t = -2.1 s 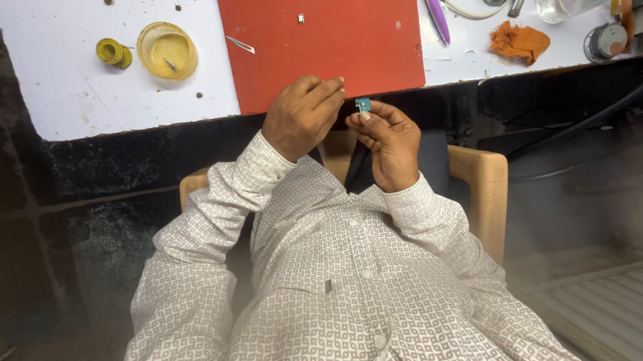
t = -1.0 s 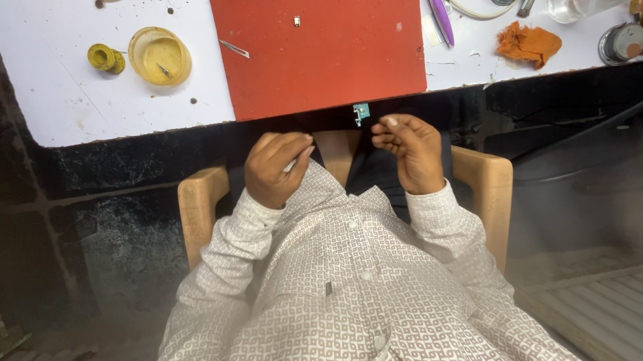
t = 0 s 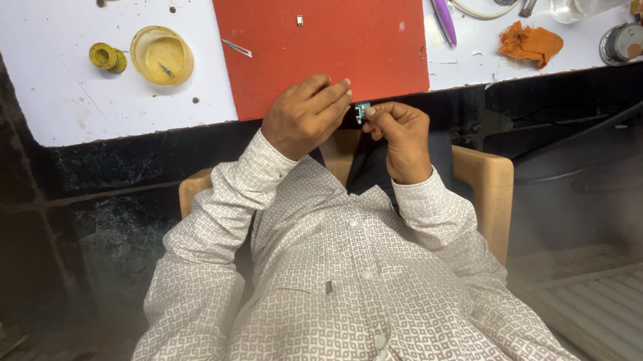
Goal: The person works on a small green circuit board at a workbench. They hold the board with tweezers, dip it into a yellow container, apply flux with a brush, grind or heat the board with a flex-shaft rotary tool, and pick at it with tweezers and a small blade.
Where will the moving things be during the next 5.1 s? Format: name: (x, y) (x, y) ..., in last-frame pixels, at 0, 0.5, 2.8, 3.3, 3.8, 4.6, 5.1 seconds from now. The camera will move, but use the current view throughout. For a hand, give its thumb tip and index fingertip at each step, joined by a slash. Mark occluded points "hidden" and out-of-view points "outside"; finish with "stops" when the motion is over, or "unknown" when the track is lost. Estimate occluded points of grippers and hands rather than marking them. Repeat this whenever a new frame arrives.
round yellow flux container: (162, 55) (162, 55) (162, 55) (162, 55) (162, 55) (283, 94) (261, 85)
curved metal tweezers: hidden hidden hidden hidden hidden (312, 79) (355, 101)
left hand: (344, 105)/(344, 92) (308, 121)/(303, 115) (297, 109)/(292, 106) (280, 109)/(276, 103) (217, 67)/(109, 49) (300, 98)/(291, 89) (285, 100)/(247, 78)
right hand: (371, 110)/(368, 114) (395, 115)/(386, 123) unknown

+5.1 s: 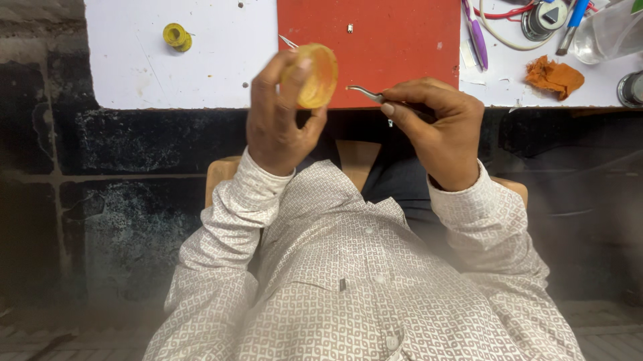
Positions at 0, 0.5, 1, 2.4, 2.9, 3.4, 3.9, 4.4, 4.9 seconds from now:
round yellow flux container: (309, 76) (223, 36) stops
curved metal tweezers: (392, 101) (422, 117) (461, 130) (439, 120) (441, 117) (443, 113) (439, 111) (440, 113) (438, 134)
left hand: (324, 96)/(303, 65) (252, 51)/(195, 24) (249, 54)/(198, 25) stops
right hand: (386, 107)/(387, 93) (429, 127)/(424, 118) (461, 145)/(462, 114) (426, 123)/(428, 114) (428, 119)/(432, 110) (442, 110)/(444, 104) (438, 110)/(439, 105) (439, 113)/(440, 106) (432, 136)/(437, 127)

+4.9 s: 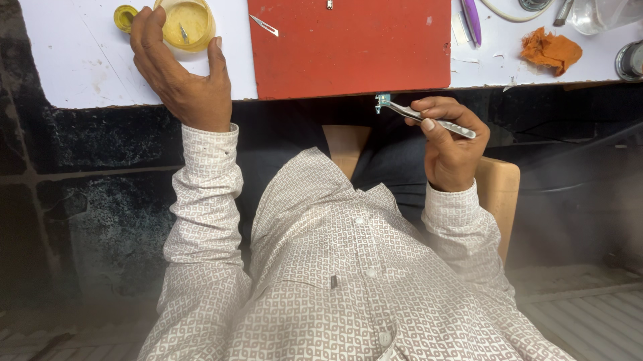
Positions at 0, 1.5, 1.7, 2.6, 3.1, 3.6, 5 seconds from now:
curved metal tweezers: (429, 119) (422, 118) (424, 120) (422, 122) (422, 121) (416, 125) (423, 117)
left hand: (217, 40)/(160, 13) (216, 39)/(161, 13) (218, 51)/(176, 33) (381, 119)/(381, 112) stops
right hand: (423, 122)/(428, 112) (415, 122)/(421, 120) (419, 123)/(428, 120) (419, 125)/(432, 127) (419, 125)/(433, 128) (412, 130)/(425, 137) (418, 120)/(434, 123)

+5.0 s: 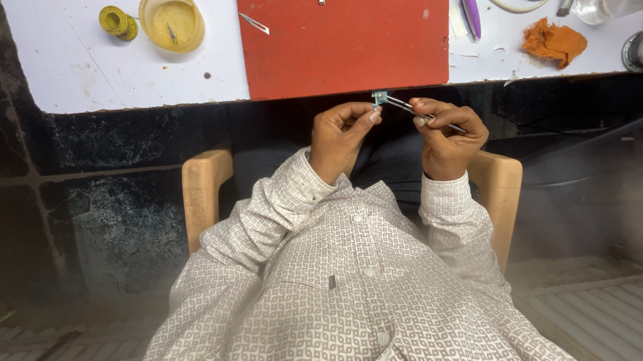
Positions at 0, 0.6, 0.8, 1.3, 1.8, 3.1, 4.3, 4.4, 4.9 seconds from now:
round yellow flux container: (172, 23) (172, 23) (172, 23) (172, 23) (172, 23) (332, 100) (172, 30) (166, 27) (163, 29)
curved metal tweezers: (422, 114) (417, 116) (417, 116) (413, 121) (447, 120) (389, 130) (434, 106) (434, 111) (426, 120)
left hand: (375, 117)/(378, 110) (375, 116)/(378, 110) (375, 116)/(378, 110) (375, 115)/(378, 111) (263, 74)/(205, 59) (328, 104)/(330, 72) (218, 46)/(147, 16) (210, 44)/(150, 18) (313, 109)/(309, 108)
right hand: (416, 117)/(433, 120) (411, 121)/(428, 127) (413, 123)/(428, 128) (413, 125)/(428, 132) (442, 128)/(460, 113) (366, 134)/(378, 116) (438, 116)/(442, 97) (434, 121)/(441, 102) (421, 128)/(427, 117)

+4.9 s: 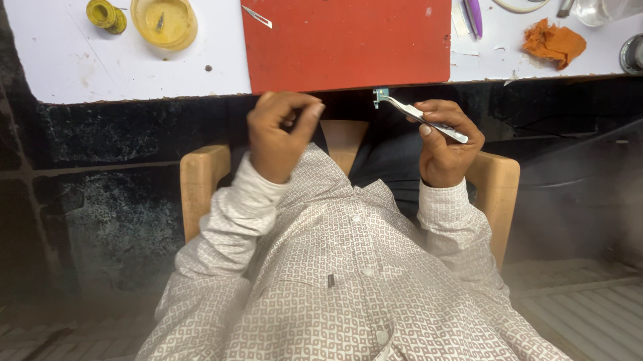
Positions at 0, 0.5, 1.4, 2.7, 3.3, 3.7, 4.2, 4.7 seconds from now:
curved metal tweezers: (426, 118) (423, 118) (425, 118) (422, 112) (425, 115) (424, 119) (427, 119) (458, 96)
left hand: (313, 105)/(310, 104) (368, 119)/(364, 112) (375, 115)/(375, 112) (375, 115)/(375, 110) (374, 114)/(374, 112) (373, 113)/(375, 111) (375, 114)/(375, 111) (371, 107)/(373, 108)
right hand: (421, 126)/(428, 115) (417, 123)/(424, 114) (418, 123)/(427, 115) (415, 116)/(424, 105) (418, 119)/(427, 108) (416, 124)/(425, 114) (421, 123)/(429, 114) (460, 94)/(466, 88)

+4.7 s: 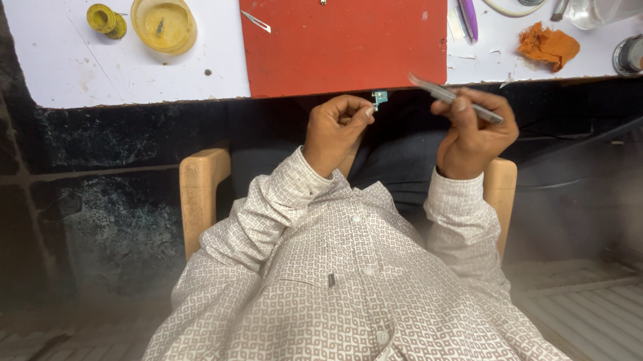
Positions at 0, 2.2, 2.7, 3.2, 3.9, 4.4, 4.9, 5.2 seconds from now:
curved metal tweezers: (455, 98) (408, 20) stops
black hot air gun with hose: hidden hidden (498, 167) (81, 356) (90, 142) (127, 122) (143, 124) (131, 128)
left hand: (370, 110)/(371, 111) (245, 127)/(234, 130) (367, 218)/(333, 217) (220, 307)/(160, 289) (97, 284)/(96, 223) (80, 269)/(108, 202) (94, 274)/(119, 196) (113, 299)/(102, 208)

